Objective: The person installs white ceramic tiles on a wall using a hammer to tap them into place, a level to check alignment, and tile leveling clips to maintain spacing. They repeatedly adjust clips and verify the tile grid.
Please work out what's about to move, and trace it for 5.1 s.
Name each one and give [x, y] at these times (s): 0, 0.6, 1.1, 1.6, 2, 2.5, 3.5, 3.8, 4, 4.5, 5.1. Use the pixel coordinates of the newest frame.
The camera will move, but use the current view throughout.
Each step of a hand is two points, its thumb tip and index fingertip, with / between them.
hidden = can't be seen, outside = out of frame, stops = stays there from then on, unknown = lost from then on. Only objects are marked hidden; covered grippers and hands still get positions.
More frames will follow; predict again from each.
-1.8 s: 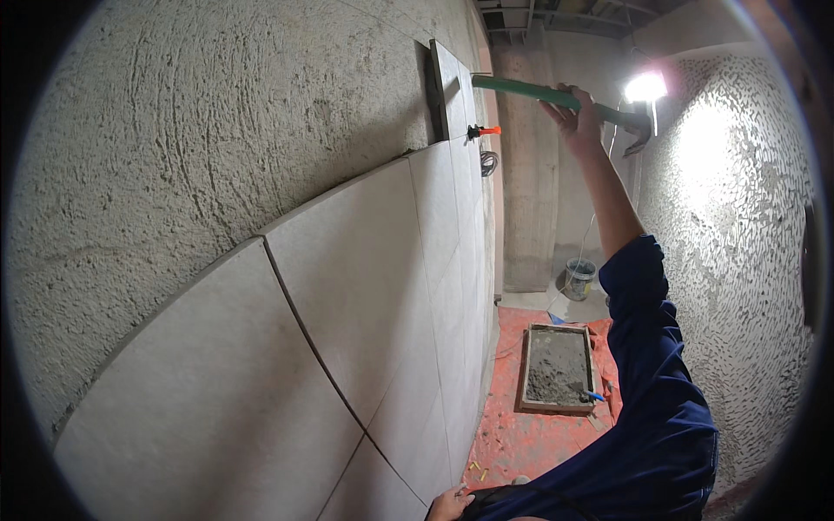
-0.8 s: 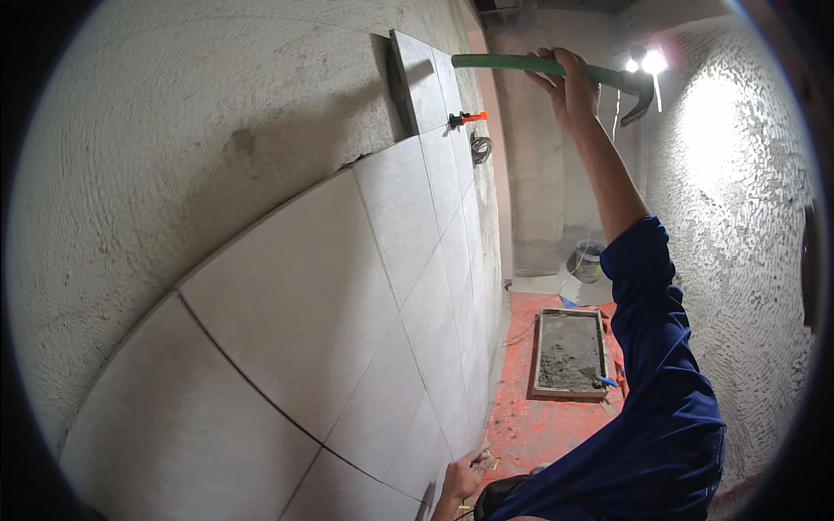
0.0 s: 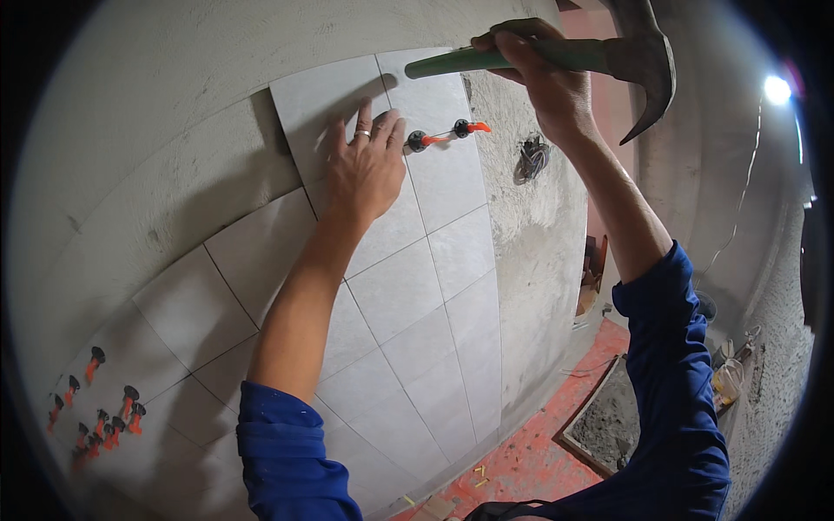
claw hammer with green handle: [567, 55] [531, 52] [528, 45] [625, 320] [574, 436] [574, 438] [588, 395] [588, 408] [589, 409] [600, 411] [609, 417]
left hand: [393, 156]/[394, 121] [387, 149]/[390, 124] [388, 149]/[388, 124] [445, 306]/[448, 281] [469, 486]/[469, 475] [453, 478]/[457, 466] [467, 375]/[462, 353] [389, 235]/[383, 199] [372, 198]/[372, 152] [372, 165]/[372, 151] [360, 186]/[361, 161]
right hand: [503, 36]/[491, 33] [470, 35]/[464, 34] [468, 31]/[465, 28] [602, 304]/[596, 308] [559, 426]/[561, 431] [569, 420]/[573, 421] [578, 394]/[579, 397] [586, 413]/[588, 412] [589, 416]/[588, 413] [599, 418]/[599, 418] [606, 427]/[607, 424]

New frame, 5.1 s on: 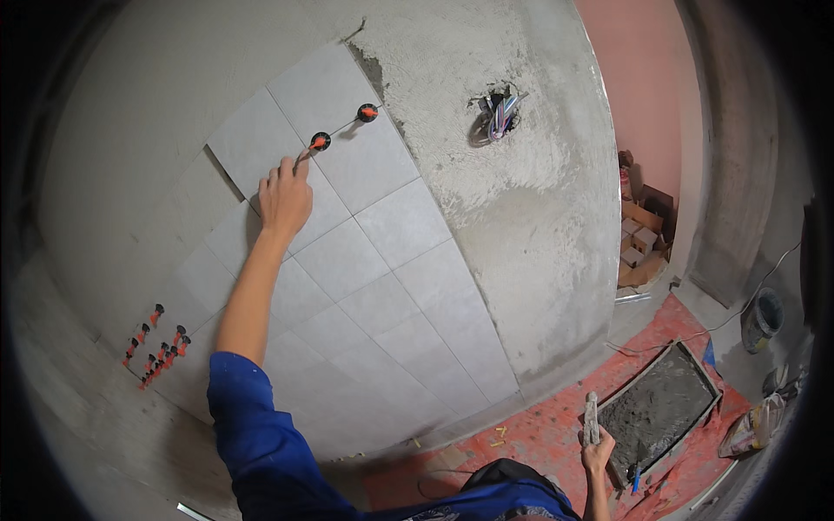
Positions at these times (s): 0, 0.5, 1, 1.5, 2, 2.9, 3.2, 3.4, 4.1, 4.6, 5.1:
claw hammer with green handle: [592, 425] [599, 406] [626, 232] [496, 168] [484, 165] [476, 160] [492, 155] [482, 159] [534, 211] [574, 369] [558, 419]
left hand: [300, 182]/[300, 161] [315, 108]/[319, 88] [331, 95]/[368, 70] [334, 101]/[363, 70] [333, 98]/[361, 74] [313, 111]/[303, 100] [319, 217]/[307, 213] [370, 314]/[361, 313] [441, 475]/[439, 480] [324, 334]/[318, 347] [259, 187]/[247, 202]
right hand: [583, 434]/[586, 431] [589, 402]/[592, 399] [639, 247]/[630, 222] [481, 159]/[482, 137] [468, 155]/[466, 137] [465, 151]/[464, 134] [478, 143]/[477, 126] [471, 148]/[469, 132] [544, 216]/[534, 201] [576, 374]/[575, 373] [552, 429]/[557, 427]

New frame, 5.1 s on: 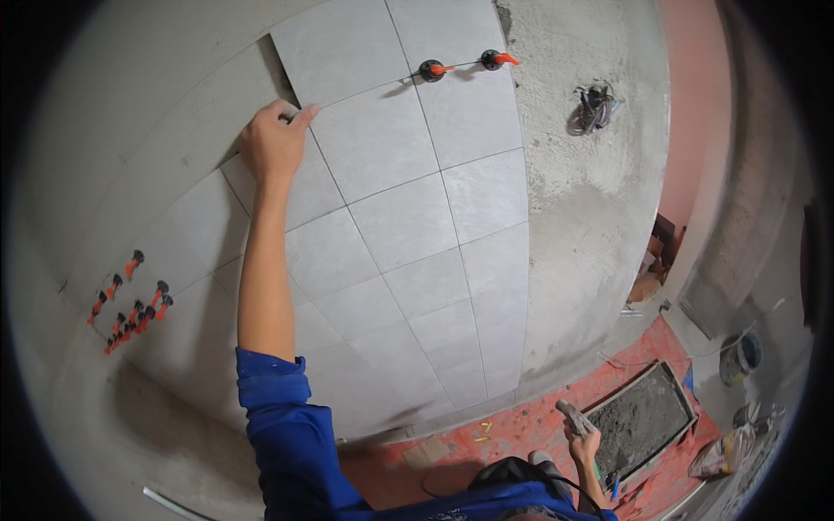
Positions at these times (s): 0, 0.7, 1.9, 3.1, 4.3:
claw hammer with green handle: [576, 421] [590, 487] outside outside outside
left hand: [314, 110]/[293, 126] [309, 111]/[286, 119] [497, 468]/[488, 462] outside outside
right hand: [570, 431]/[574, 428] [580, 496]/[585, 497] outside outside outside

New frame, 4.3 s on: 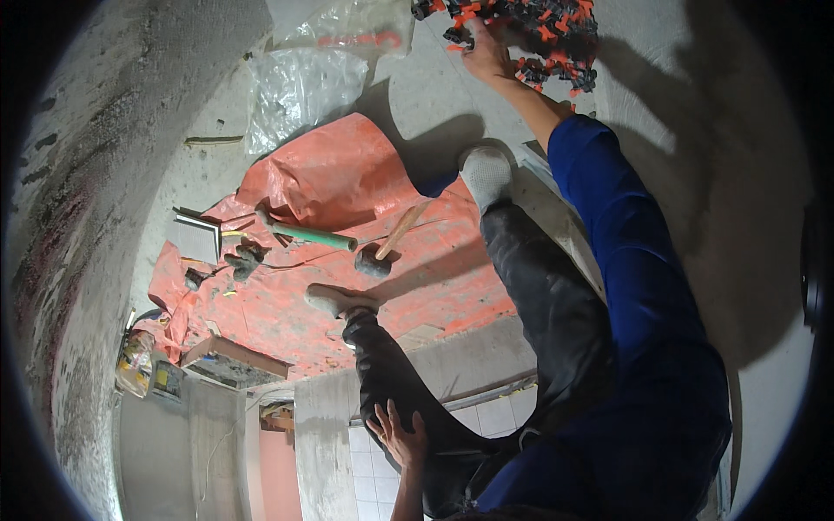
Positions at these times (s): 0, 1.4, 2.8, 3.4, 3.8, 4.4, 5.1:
long metal straightedge level: [547, 176] [547, 176] [547, 176] [547, 176] [547, 176] [547, 176] [553, 314]
handful of orange and black tile leveling clips: [463, 33] [430, 499] outside outside outside [550, 514] outside
left hand: [416, 416]/[390, 402] [380, 474]/[410, 457] outside outside outside [567, 512]/[564, 511] [723, 436]/[719, 438]
right hand: [460, 50]/[467, 21] [428, 497]/[403, 499] outside outside outside outside [463, 499]/[470, 491]

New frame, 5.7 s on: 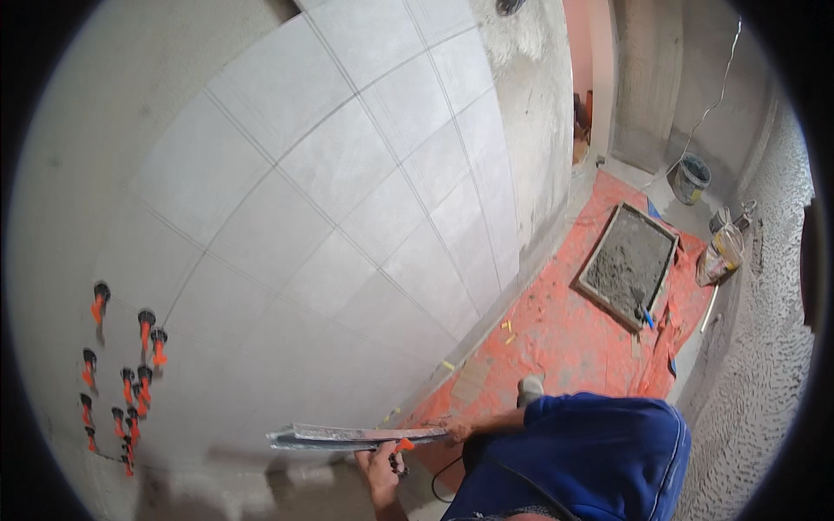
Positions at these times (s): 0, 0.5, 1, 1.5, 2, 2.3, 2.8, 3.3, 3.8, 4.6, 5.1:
long metal straightedge level: [371, 436] [461, 219] [546, 119] [516, 88] [511, 86] [547, 101] [552, 108] [504, 81] [483, 98] [481, 136] [480, 143]
handful of orange and black tile leveling clips: [397, 455] [474, 271] [380, 305] [388, 310] stops
left hand: [391, 441]/[389, 439] [472, 255]/[464, 238] [388, 298]/[381, 279] [395, 303]/[391, 288] [398, 307]/[394, 293] stops
right hand: [444, 445]/[425, 430] [500, 318]/[510, 292] [532, 161]/[552, 132] [525, 123]/[544, 99] [533, 106]/[534, 93] [578, 94]/[571, 97] [572, 87]/[582, 86] [532, 94]/[541, 82] [517, 94]/[525, 85] [518, 88]/[526, 79] [517, 90]/[526, 78]

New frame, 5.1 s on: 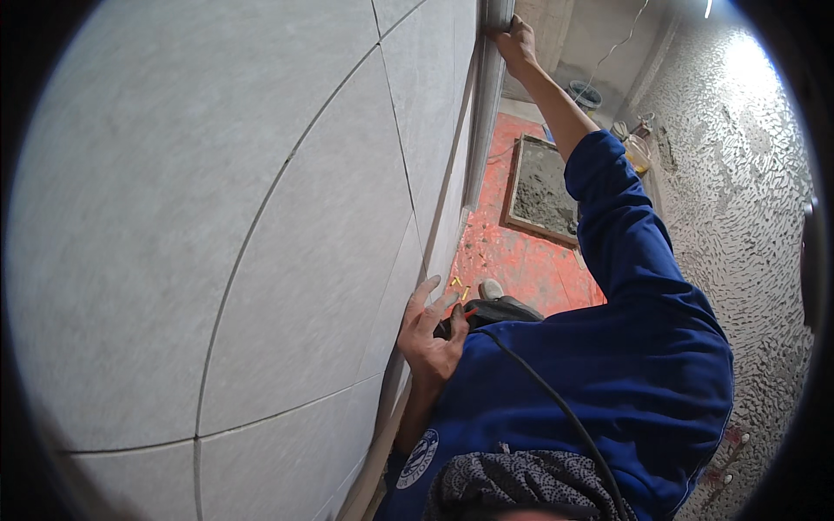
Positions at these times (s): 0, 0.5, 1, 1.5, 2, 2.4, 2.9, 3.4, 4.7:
long metal straightedge level: [487, 85] [493, 50] [493, 15] [481, 24] [523, 69] [438, 247] [460, 455] outside outside
handful of orange and black tile leveling clips: [450, 324] [447, 325] [450, 319] [436, 320] [522, 349] [552, 370] [544, 435] [472, 507] outside
left hand: [459, 313]/[453, 291] [458, 311]/[450, 296] [458, 308]/[451, 294] [444, 310]/[432, 297] [507, 338]/[509, 337] [553, 363]/[549, 367] [545, 425]/[523, 435] [465, 512]/[466, 510] outside
right hand: [486, 31]/[493, 19] [499, 37]/[495, 23] [489, 42]/[492, 31] [479, 42]/[483, 32] [520, 119]/[520, 111] [519, 280]/[515, 279] [523, 415]/[518, 421] [476, 443]/[465, 444] [426, 278]/[424, 282]

